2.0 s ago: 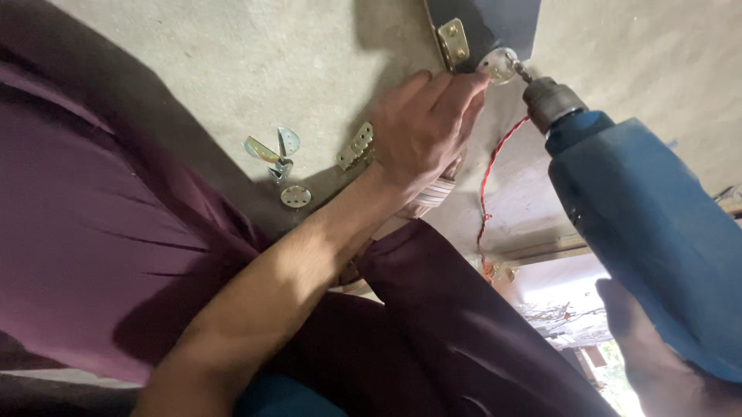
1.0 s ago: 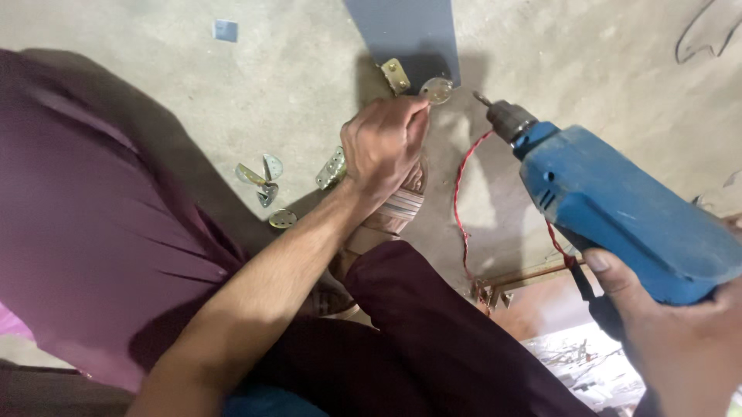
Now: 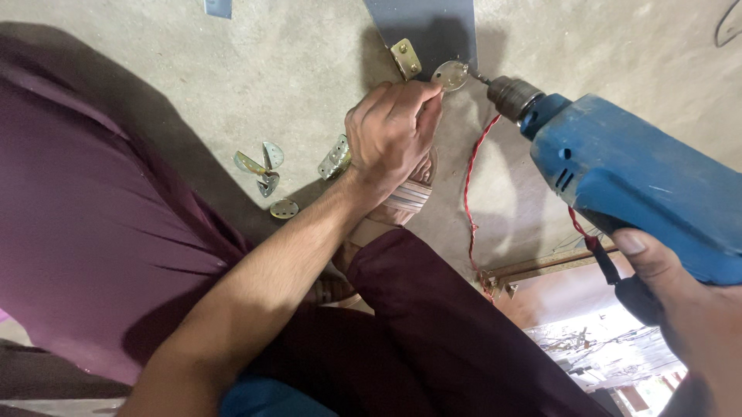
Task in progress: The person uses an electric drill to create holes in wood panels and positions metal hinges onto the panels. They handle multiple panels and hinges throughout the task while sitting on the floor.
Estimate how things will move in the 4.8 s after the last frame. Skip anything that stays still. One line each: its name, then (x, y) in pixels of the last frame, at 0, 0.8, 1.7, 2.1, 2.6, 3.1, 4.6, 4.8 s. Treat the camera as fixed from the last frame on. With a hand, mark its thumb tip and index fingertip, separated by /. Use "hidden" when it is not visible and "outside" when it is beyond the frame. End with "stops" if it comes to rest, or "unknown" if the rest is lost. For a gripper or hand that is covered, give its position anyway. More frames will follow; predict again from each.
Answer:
blue electric drill: (626, 180) (618, 169) (650, 125) (655, 135) (649, 135) (632, 149) (607, 138) (615, 172)
left hand: (439, 94)/(433, 92) (438, 94)/(431, 91) (441, 87)/(430, 84) (440, 87)/(430, 80) (440, 91)/(431, 83) (440, 94)/(434, 87) (418, 118)/(425, 95) (432, 100)/(442, 95)
right hand: (625, 228)/(641, 241) (628, 229)/(620, 245) (673, 188)/(663, 185) (673, 214)/(664, 203) (670, 217)/(655, 211) (646, 223)/(639, 229) (602, 203)/(629, 194) (599, 244)/(614, 212)

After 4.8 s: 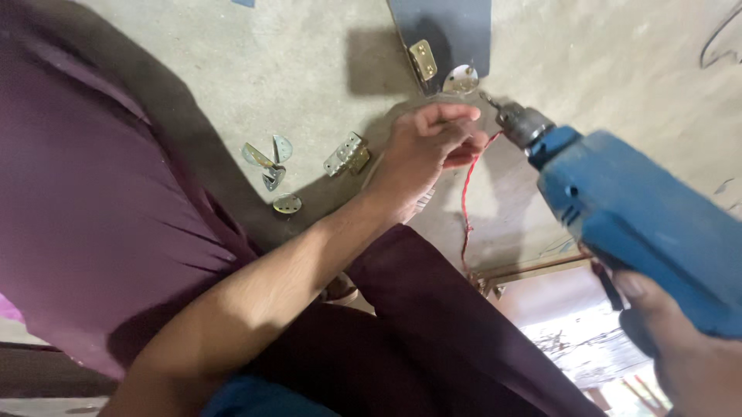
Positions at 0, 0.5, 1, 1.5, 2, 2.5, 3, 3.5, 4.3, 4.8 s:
blue electric drill: (632, 214) (645, 259) (641, 252) (578, 225) (522, 179) (507, 174) (581, 230) (530, 240) stops
handful of small screws: (437, 134) (442, 140) (448, 146) (454, 140) hidden hidden hidden (417, 107) hidden hidden
left hand: (463, 123)/(472, 119) (463, 110)/(472, 107) (456, 100)/(477, 102) (458, 96)/(490, 97) (588, 259)/(590, 212) outside (422, 81)/(436, 81) (421, 65)/(454, 34) outside outside
right hand: (608, 277)/(619, 247) (628, 294)/(674, 260) (629, 293)/(716, 277) (559, 278)/(646, 241) (551, 277)/(643, 245) (566, 246)/(689, 205) (623, 248)/(582, 230) (576, 171)/(599, 171) (476, 152)/(578, 83) (509, 104)/outside

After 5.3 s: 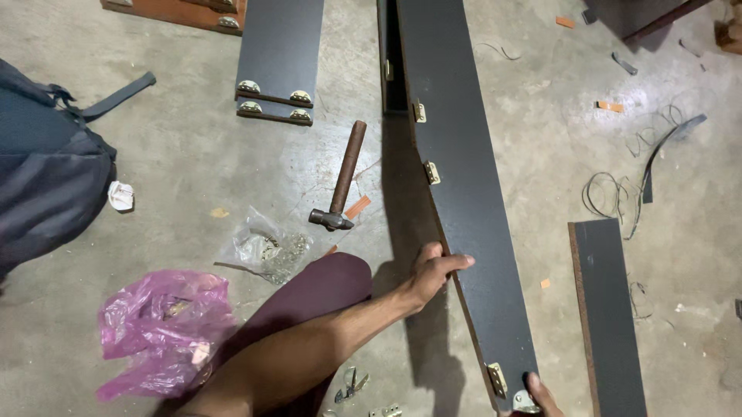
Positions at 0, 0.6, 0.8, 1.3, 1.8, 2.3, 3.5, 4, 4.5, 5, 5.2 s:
tapered dark grey panel with hinges: (456, 151) (447, 100) (448, 69) (460, 20) (434, 90) hidden hidden hidden hidden hidden hidden
tapered dark grey panel: (609, 322) (609, 322) (609, 322) (609, 322) (609, 322) (663, 361) outside (489, 386) (485, 393) (489, 414) (488, 410)
handful of small screws: hidden hidden hidden hidden (417, 255) (452, 262) (484, 314) hidden hidden hidden hidden
thin curled edging scrap: (605, 197) (605, 197) (605, 197) (605, 197) (605, 197) (605, 197) (605, 197) (605, 197) (605, 197) outside hidden
left hand: (469, 258)/(449, 268) (431, 219)/(440, 234) (423, 217)/(443, 234) (437, 228)/(449, 245) (428, 235)/(434, 239) (469, 239)/(473, 245) (502, 297)/(502, 304) (504, 309)/(487, 321) (531, 344)/(497, 348) (530, 355)/(498, 356) (526, 355)/(493, 353)
right hand: (532, 366)/(514, 362) (513, 311)/(503, 333) (496, 258)/(491, 249) (502, 129)/(495, 132) (621, 203)/(649, 185) (610, 404)/(646, 395) (631, 405)/(656, 406) outside outside outside outside

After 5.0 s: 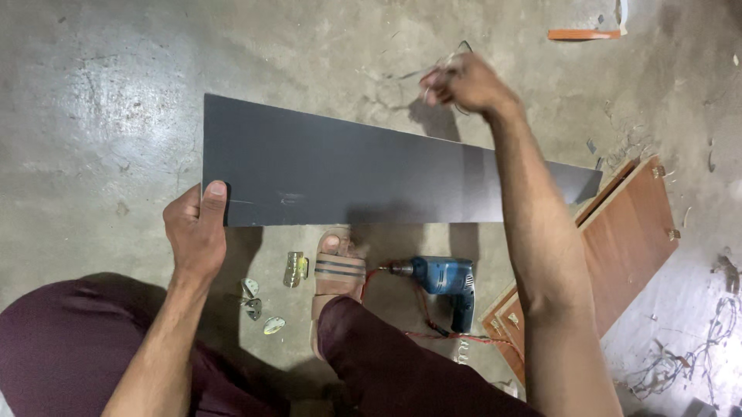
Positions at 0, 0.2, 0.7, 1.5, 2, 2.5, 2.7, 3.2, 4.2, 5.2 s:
blue electric drill: (443, 279) (443, 279) (452, 270) (409, 266) (366, 254) (370, 253) (366, 251) (364, 255) (266, 217) (378, 188)
tapered dark grey panel: (377, 171) (378, 167) (393, 138) stops
brass rectangular hinge: (294, 269) (294, 269) (294, 269) (294, 269) (294, 269) (294, 269) (294, 269) (312, 271) (265, 193) (273, 193)
handful of small screws: hidden hidden (169, 215) (258, 213) (263, 223) (267, 227) (270, 225) hidden hidden hidden
left hand: (218, 177)/(230, 208) (227, 177)/(229, 210) (158, 191)/(170, 188) (248, 190)/(260, 186) (267, 194)/(276, 200) (272, 197)/(280, 202) (276, 198)/(285, 202) (290, 263)/(297, 261) (244, 206)/(244, 209) (248, 204)/(244, 201)
right hand: (440, 72)/(436, 77) (571, 41)/(608, 30) (480, 245)/(473, 269) (437, 273)/(437, 259) (398, 276)/(415, 246) (398, 274)/(430, 249) (397, 271)/(425, 249) (405, 263)/(401, 262) (368, 235)/(392, 197) (455, 229)/(474, 192)

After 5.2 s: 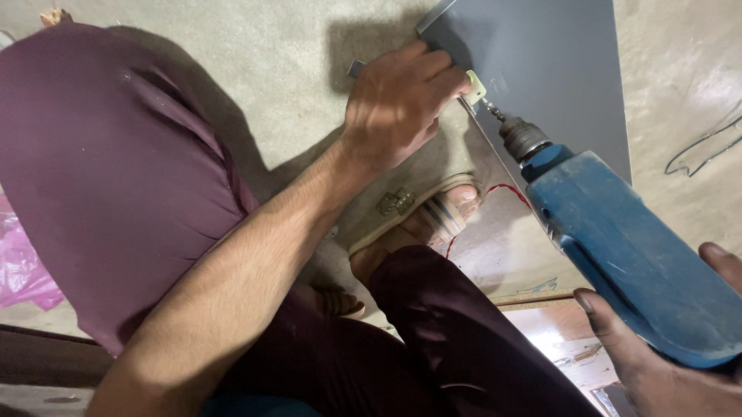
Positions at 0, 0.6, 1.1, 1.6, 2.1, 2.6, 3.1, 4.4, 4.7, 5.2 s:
blue electric drill: (626, 249) (627, 238) (607, 232) (591, 217) (599, 217) (629, 276) (636, 267) (561, 191) (577, 193) (688, 300)
brass rectangular hinge: (472, 88) (474, 89) (476, 86) (475, 87) (465, 74) (465, 74) (465, 74) (465, 74) (465, 74) hidden
handful of small screws: hidden hidden hidden hidden hidden (428, 144) (438, 142) hidden hidden (375, 4)
left hand: (451, 84)/(459, 82) (452, 83)/(454, 84) (451, 85)/(450, 85) (446, 78)/(450, 79) (432, 109)/(437, 104) (438, 92)/(469, 102) (442, 91)/(480, 101) (437, 108)/(466, 109) (444, 111)/(468, 112) outside/(406, 10)
right hand: (594, 306)/(623, 278) (588, 304)/(641, 268) (568, 284)/(649, 233) (555, 270)/(621, 223) (568, 273)/(676, 245) (597, 326)/(696, 304) (595, 310)/(700, 286) (528, 266)/(575, 226) (542, 264)/(620, 210) (620, 335)/(711, 318)

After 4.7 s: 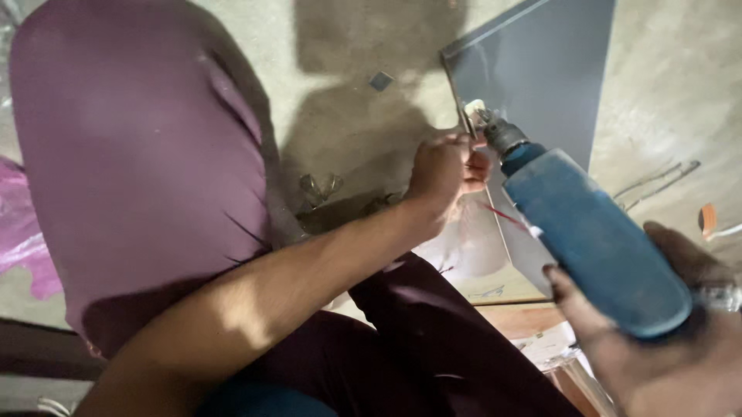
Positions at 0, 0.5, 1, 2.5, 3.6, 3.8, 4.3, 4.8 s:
blue electric drill: (589, 237) (645, 320) (595, 316) (584, 302) (575, 294) (574, 285) (572, 272) (575, 269)
brass rectangular hinge: (390, 216) (390, 216) (390, 216) hidden (501, 131) stops
left hand: (463, 146)/(481, 151) (472, 59)/(479, 71) (535, 131)/(522, 137) (397, 217)/(396, 212) (492, 126)/(497, 127) (498, 122)/(500, 126) stops
right hand: (559, 288)/(618, 254) (600, 344)/(656, 334) (580, 343)/(610, 325) (571, 336)/(629, 336) (549, 329)/(568, 307) (548, 323)/(589, 296) (545, 315)/(604, 279) (545, 307)/(595, 282)

